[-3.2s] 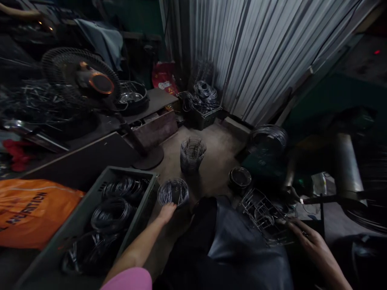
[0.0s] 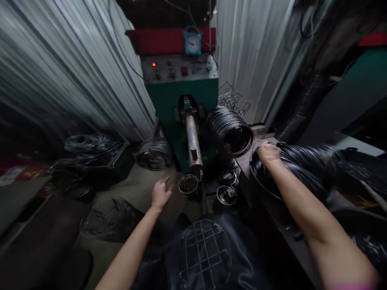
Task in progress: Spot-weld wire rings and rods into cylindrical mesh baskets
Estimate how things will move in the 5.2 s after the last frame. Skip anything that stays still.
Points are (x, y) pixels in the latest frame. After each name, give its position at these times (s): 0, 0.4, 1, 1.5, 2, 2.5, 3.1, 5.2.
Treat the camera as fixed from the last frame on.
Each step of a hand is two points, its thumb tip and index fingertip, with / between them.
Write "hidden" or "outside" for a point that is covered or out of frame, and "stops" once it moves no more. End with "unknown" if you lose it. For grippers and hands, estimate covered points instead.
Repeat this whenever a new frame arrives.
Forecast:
round wire mesh basket frame: (204, 254) (204, 254) (204, 254) (204, 254) (204, 254) (205, 256) (204, 262) (205, 265)
thin steel wire ring: (266, 161) (262, 163) (252, 154) (247, 158) (304, 153) (227, 261) (203, 268) (204, 268)
thin steel wire ring: hidden (151, 161) (153, 164) (139, 164) (122, 237) (165, 281) (166, 286) (167, 280)
left hand: (172, 186)/(170, 178) (166, 174)/(166, 171) (167, 179)/(167, 176) (146, 165)/(144, 163) (136, 231)/(139, 211) outside/(180, 240) (173, 264)/(176, 250) outside/(177, 256)
right hand: (261, 148)/(265, 147) (247, 160)/(253, 166) (235, 155)/(237, 159) (243, 160)/(243, 162) (266, 149)/(264, 148) (232, 220)/(232, 214) (218, 234)/(218, 233) (227, 245)/(224, 233)

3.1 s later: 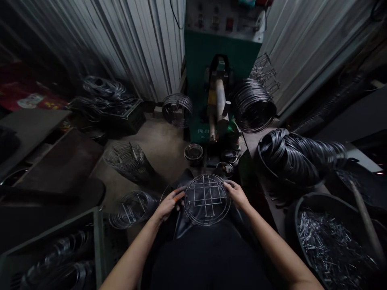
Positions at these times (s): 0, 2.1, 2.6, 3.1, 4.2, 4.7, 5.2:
thin steel wire ring: (177, 205) (178, 202) (185, 196) (183, 198) (206, 177) (208, 199) (208, 198)
left hand: (185, 193)/(186, 188) (193, 217)/(186, 192) (192, 192)/(190, 186) (190, 201)/(189, 189) (187, 177)/(189, 171) (193, 193)/(192, 184) (193, 195)/(192, 186)
right hand: (223, 183)/(222, 184) (226, 194)/(224, 188) (228, 193)/(224, 188) (226, 195)/(223, 188) (225, 180)/(219, 176) (226, 191)/(221, 182) (226, 192)/(223, 186)

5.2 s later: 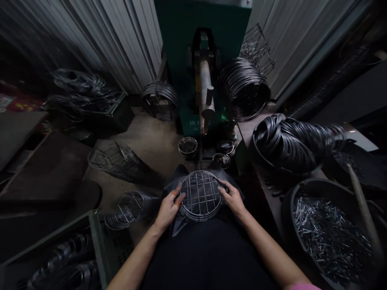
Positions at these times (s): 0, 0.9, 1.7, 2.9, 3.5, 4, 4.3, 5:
round wire mesh basket frame: (201, 195) (201, 194) (199, 166) (210, 162) (207, 154) (202, 148) (202, 149) (204, 139)
thin steel wire ring: (201, 197) (201, 195) (199, 165) (210, 161) (207, 152) (202, 146) (202, 147) (204, 138)
thin steel wire ring: (201, 195) (201, 194) (199, 167) (210, 164) (207, 156) (202, 150) (202, 150) (204, 142)
left hand: (184, 194)/(184, 183) (200, 177)/(201, 175) (189, 174)/(191, 154) (199, 170)/(205, 151) (196, 161)/(200, 144) (195, 153)/(198, 136) (200, 149)/(199, 133) (199, 140)/(200, 126)
right hand: (219, 187)/(216, 180) (231, 176)/(231, 173) (231, 180)/(229, 177) (213, 166)/(207, 164) (208, 160)/(204, 160) (205, 152)/(202, 152) (206, 148)/(204, 148) (214, 137)/(213, 138)

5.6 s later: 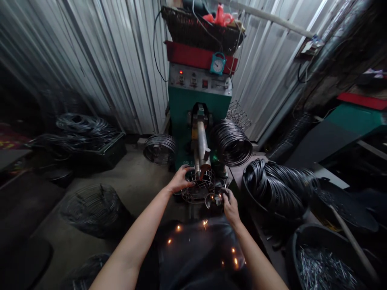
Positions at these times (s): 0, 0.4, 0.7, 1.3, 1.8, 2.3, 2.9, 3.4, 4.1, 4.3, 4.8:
round wire mesh basket frame: (197, 186) (195, 183) (192, 185) (196, 205) (203, 211) (201, 210) (197, 197) (198, 195) (199, 189) (198, 184) (192, 184)
thin steel wire ring: (197, 186) (195, 183) (192, 185) (196, 203) (204, 209) (201, 208) (197, 196) (198, 194) (199, 188) (198, 184) (192, 184)
thin steel wire ring: (197, 188) (195, 185) (192, 187) (196, 207) (203, 213) (201, 212) (197, 199) (198, 197) (199, 191) (198, 186) (192, 186)
left hand: (193, 184)/(194, 170) (189, 192)/(185, 168) (186, 191)/(177, 175) (189, 214)/(188, 194) (196, 221)/(199, 205) (194, 218)/(196, 206) (191, 202)/(194, 186) (195, 197)/(194, 182) (194, 189)/(194, 176) (193, 185)/(192, 173) (188, 190)/(175, 172)
right hand: (223, 195)/(221, 190) (238, 213)/(237, 209) (237, 211)/(236, 210) (229, 227)/(226, 224) (209, 216)/(203, 214) (204, 218)/(199, 214) (202, 202)/(196, 199) (201, 196)/(197, 195) (212, 204)/(214, 200) (218, 210)/(218, 209) (227, 214)/(226, 213)

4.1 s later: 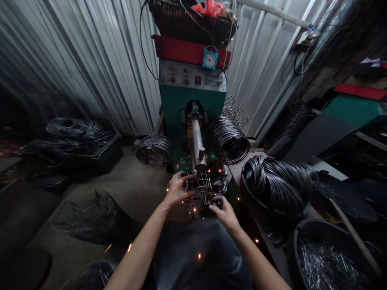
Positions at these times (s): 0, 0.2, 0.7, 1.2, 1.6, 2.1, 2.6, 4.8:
round wire mesh basket frame: (197, 190) (195, 185) (189, 185) (187, 199) (195, 209) (197, 208) (197, 198) (192, 207)
thin steel wire ring: (197, 189) (195, 185) (189, 185) (187, 198) (195, 207) (197, 206) (197, 196) (192, 206)
thin steel wire ring: (197, 192) (195, 187) (189, 188) (187, 201) (195, 211) (197, 210) (197, 199) (193, 209)
left hand: (191, 191)/(191, 177) (190, 187)/(189, 174) (185, 192)/(172, 173) (180, 208)/(169, 187) (190, 221)/(190, 200) (190, 215)/(191, 197) (189, 203)/(191, 187) (186, 218)/(180, 191)
right hand: (211, 205)/(213, 201) (217, 211)/(217, 210) (227, 215)/(226, 213) (212, 225)/(209, 222) (200, 213)/(194, 211) (199, 216)/(193, 212) (199, 206)/(193, 204) (217, 225)/(215, 219)

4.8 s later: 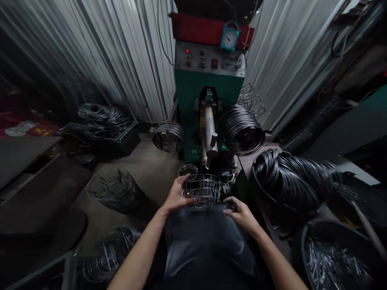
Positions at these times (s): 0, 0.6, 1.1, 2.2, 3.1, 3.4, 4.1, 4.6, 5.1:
round wire mesh basket frame: (201, 192) (210, 199) (209, 198) (205, 186) (206, 177) (205, 172) (201, 172) (202, 183) (202, 188)
thin steel wire ring: (201, 190) (210, 197) (209, 197) (205, 184) (206, 177) (205, 172) (201, 172) (202, 183) (202, 187)
thin steel wire ring: (201, 193) (210, 201) (208, 200) (205, 187) (206, 179) (205, 174) (201, 174) (201, 186) (202, 190)
left hand: (195, 200)/(190, 175) (203, 207)/(203, 182) (201, 205)/(202, 179) (200, 187)/(200, 167) (203, 177)/(200, 158) (202, 171)/(200, 154) (195, 178)/(187, 161) (193, 189)/(187, 171) (196, 197)/(192, 172)
right hand: (224, 210)/(223, 204) (211, 203)/(208, 203) (209, 210)/(205, 204) (208, 189)/(204, 188) (214, 177)/(211, 174) (215, 172)/(212, 171) (229, 200)/(229, 199) (235, 197)/(235, 196) (233, 211)/(231, 210)

